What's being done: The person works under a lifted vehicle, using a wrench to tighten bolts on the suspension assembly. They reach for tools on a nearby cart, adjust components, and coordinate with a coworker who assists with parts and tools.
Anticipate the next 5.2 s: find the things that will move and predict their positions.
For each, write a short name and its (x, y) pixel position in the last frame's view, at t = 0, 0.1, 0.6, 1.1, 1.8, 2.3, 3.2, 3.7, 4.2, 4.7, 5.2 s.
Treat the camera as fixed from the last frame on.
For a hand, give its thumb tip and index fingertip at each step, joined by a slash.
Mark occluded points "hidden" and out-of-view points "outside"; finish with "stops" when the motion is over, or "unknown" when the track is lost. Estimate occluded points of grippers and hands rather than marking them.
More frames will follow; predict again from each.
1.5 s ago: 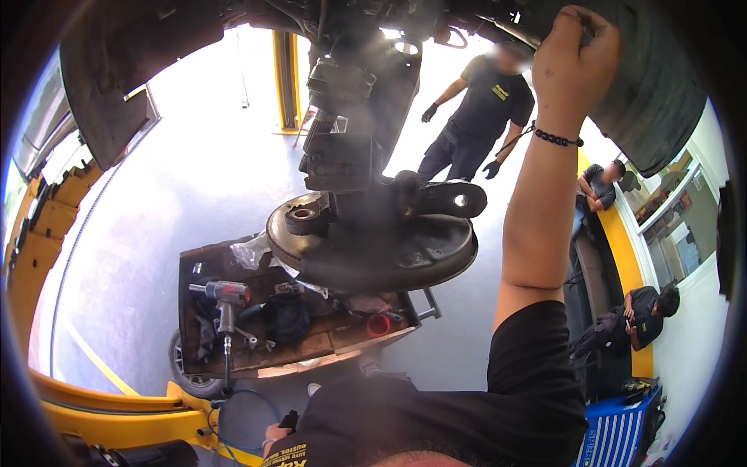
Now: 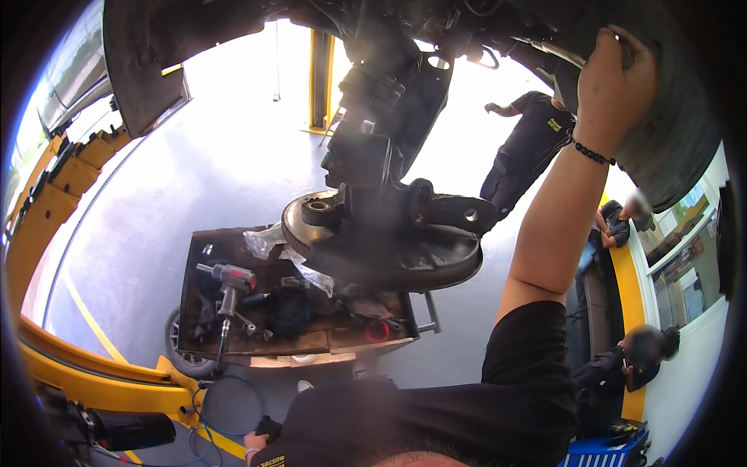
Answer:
black work glove with red trim: (267, 427) (272, 425) (272, 429) (278, 425) (277, 418) (249, 352) (245, 310) (213, 163) (246, 112) (325, 65) (356, 69)
small metal nut: (619, 39) (608, 60) (594, 84) (576, 113) (603, 45) (562, 54) stops
steering tie rod end: (574, 58) (574, 58) (574, 58) (557, 130) (587, 77) (549, 88) stops
left hand: (269, 435)/(262, 434) (272, 434)/(265, 434) (275, 434)/(269, 433) (278, 431)/(271, 431) (278, 426)/(271, 425) (241, 369)/(240, 361) (237, 297)/(250, 292) (204, 183)/(221, 168) (228, 130)/(255, 118) (341, 75)/(345, 71) (374, 83)/(353, 86)
right hand: (608, 32)/(612, 30) (598, 58)/(602, 55) (613, 14)/(625, 17) (582, 121)/(595, 115) (611, 44)/(641, 51) (294, 350)/(286, 343) (339, 351)/(311, 339) (369, 358)/(361, 344) (398, 353)/(392, 344) (395, 348)/(389, 339) (382, 353)/(379, 346)

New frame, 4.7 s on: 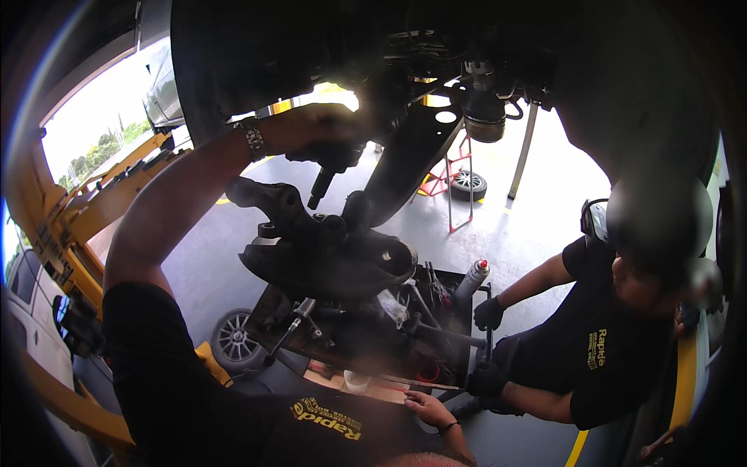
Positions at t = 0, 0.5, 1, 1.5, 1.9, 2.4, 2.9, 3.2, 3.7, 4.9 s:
black rubber mallet: (439, 334) (439, 334) (439, 334) (439, 334) (439, 334) hidden hidden hidden (449, 349) (418, 363)
black work glove with red trim: (338, 126) (361, 130) (323, 106) (325, 109) (307, 145) (298, 251) (297, 329) (299, 361) (286, 363) (266, 299)
left hand: (348, 135)/(360, 130) (376, 140)/(366, 143) (312, 91)/(325, 92) (298, 91)/(320, 83) (291, 132)/(314, 127) (296, 266)/(308, 265) (299, 309)/(307, 308) (301, 337)/(307, 334) (280, 353)/(282, 344) (267, 306)/(258, 300)
right hand: (405, 402)/(405, 393) (389, 402)/(391, 396) (412, 412)/(413, 410) (424, 423)/(424, 423) (428, 426)/(428, 425) (403, 409)/(405, 410) (423, 354)/(424, 356) (463, 340)/(466, 337) (442, 361)/(456, 357) (409, 386)/(415, 380)

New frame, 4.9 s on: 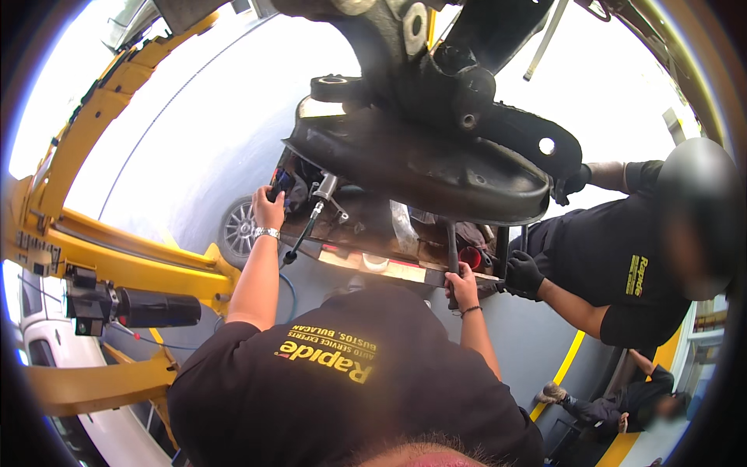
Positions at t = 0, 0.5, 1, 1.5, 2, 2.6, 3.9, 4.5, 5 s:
black rubber mallet: (452, 245) (461, 253) (467, 249) (464, 250) (469, 250) (472, 252) (548, 280) (556, 244) (561, 202)
black work glove with red trim: (280, 186) (296, 196) (313, 208) stops
dark blue rag: hidden hidden hidden hidden (263, 17) outside hidden outside outside
left hand: (281, 194)/(270, 189) (323, 208)/(317, 196) (377, 223)/(378, 213) (352, 180)/(355, 181) (246, 33)/(254, 18) outside unknown
right hand: (448, 273)/(452, 265) (446, 275)/(452, 266) (441, 275)/(449, 266) (443, 274)/(452, 264) (443, 274)/(449, 266) (440, 274)/(446, 265) (468, 297)/(469, 281) (483, 283)/(477, 267) (495, 256)/(486, 241)

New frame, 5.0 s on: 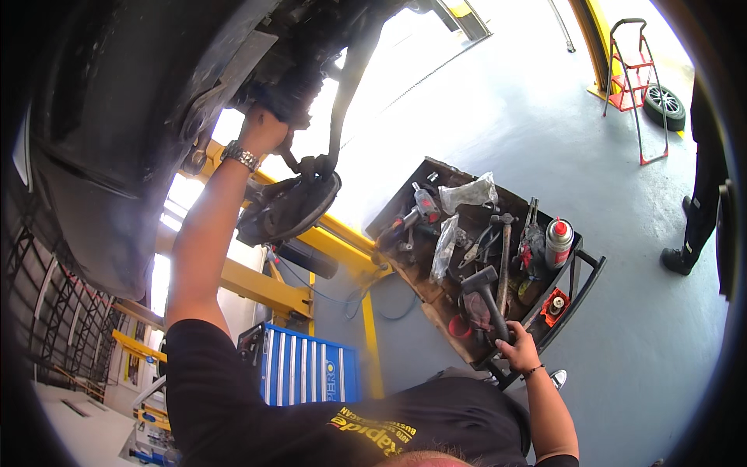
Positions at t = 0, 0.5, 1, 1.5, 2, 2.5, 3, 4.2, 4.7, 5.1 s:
black rubber mallet: (491, 305) (492, 306) (487, 311) (490, 309) (503, 300) (498, 304) (498, 305) (509, 295) (493, 295) (448, 150)
dark blue rag: (287, 99) (266, 114) (270, 105) (351, 212) (468, 300) (468, 300) (468, 300) (353, 178) (332, 55) (308, 91)
left hand: (285, 114)/(277, 103) (274, 123)/(268, 110) (275, 116)/(271, 111) (354, 231)/(349, 221) (377, 178)/(359, 149) (313, 101)/(284, 75) (319, 93)/(290, 61) (359, 201)/(353, 193) (331, 68)/(306, 60) (328, 64)/(323, 60)
right hand: (498, 344)/(504, 325) (498, 347)/(503, 330) (497, 350)/(500, 333) (499, 349)/(502, 332) (504, 342)/(510, 327) (502, 345)/(506, 329) (501, 345)/(507, 328) (506, 336)/(514, 323) (496, 342)/(504, 324) (474, 218)/(484, 187)

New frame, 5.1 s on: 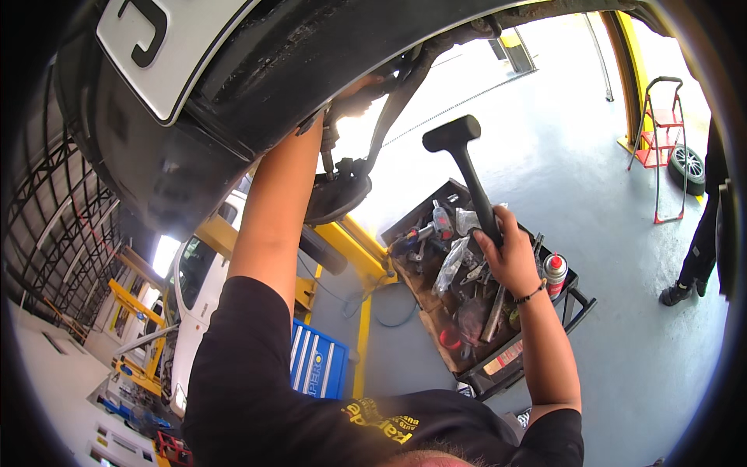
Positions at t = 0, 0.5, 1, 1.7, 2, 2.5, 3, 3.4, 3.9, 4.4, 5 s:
black rubber mallet: (469, 175) (434, 88) (431, 90) (429, 99) (430, 94) (428, 93) (428, 94) (429, 90) (431, 89) stops
dark blue rag: (360, 99) (339, 106) (353, 88) (350, 106) (346, 109) (349, 111) (349, 110) (347, 108) (357, 100) hidden hidden
left hand: (381, 80)/(377, 74) (331, 105)/(315, 99) (360, 115)/(343, 84) (349, 125)/(345, 82) (346, 109)/(339, 88) (362, 89)/(355, 76) (359, 87)/(350, 73) (337, 98)/(320, 76) (348, 112)/(345, 96) (317, 113)/(322, 114) (355, 98)/(356, 92)
right hand: (480, 237)/(494, 212) (463, 141)/(468, 110) (461, 139)/(463, 109) (460, 141)/(461, 111) (460, 139)/(460, 110) (457, 140)/(458, 109) (454, 141)/(457, 112) (457, 139)/(462, 118) (458, 139)/(463, 118) (463, 136)/(469, 117) (456, 137)/(465, 119)

